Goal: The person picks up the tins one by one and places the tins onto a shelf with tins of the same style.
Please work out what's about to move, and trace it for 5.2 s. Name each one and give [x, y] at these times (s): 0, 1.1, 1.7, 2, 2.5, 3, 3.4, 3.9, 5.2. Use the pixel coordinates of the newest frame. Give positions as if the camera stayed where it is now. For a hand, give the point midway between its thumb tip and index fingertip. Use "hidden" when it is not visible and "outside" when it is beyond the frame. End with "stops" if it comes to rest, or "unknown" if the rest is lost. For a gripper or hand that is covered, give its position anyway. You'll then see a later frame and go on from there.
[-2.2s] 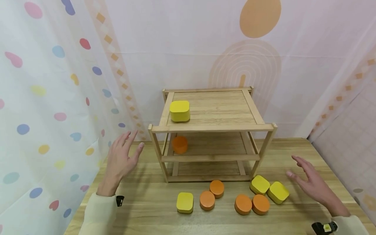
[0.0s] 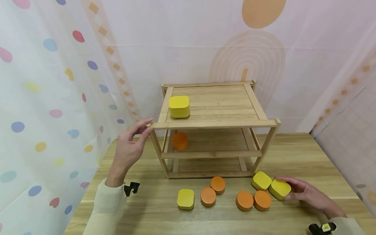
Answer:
yellow square tin: [280, 189] [280, 190] [280, 191] [280, 191] [282, 188] [283, 186] [283, 181] [283, 174] [272, 163]
right hand: [272, 185] [271, 188] [270, 189] [270, 190] [272, 187] [274, 184] [274, 177] [273, 171] [263, 160]

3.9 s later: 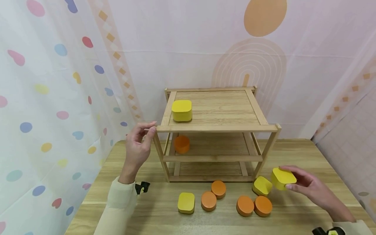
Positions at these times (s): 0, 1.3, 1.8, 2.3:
yellow square tin: [283, 179] [272, 167] [264, 161] [256, 148]
right hand: [274, 176] [263, 164] [254, 158] [246, 146]

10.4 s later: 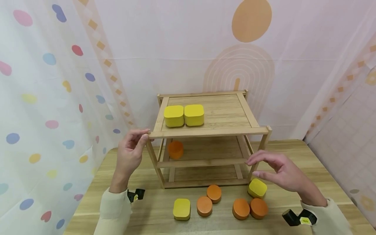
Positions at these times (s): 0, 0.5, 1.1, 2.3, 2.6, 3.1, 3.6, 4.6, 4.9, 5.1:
right hand: [242, 169] [253, 173] [257, 177] [248, 183] [248, 183] [250, 187] stops

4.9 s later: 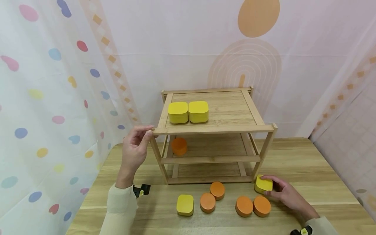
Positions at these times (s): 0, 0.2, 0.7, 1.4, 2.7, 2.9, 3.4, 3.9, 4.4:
yellow square tin: [264, 184] [264, 184] [264, 184] [266, 184] [267, 181] [267, 180] [261, 177] [255, 170] [250, 166]
right hand: [252, 184] [252, 184] [253, 183] [255, 182] [257, 180] [257, 180] [252, 176] [246, 170] [241, 166]

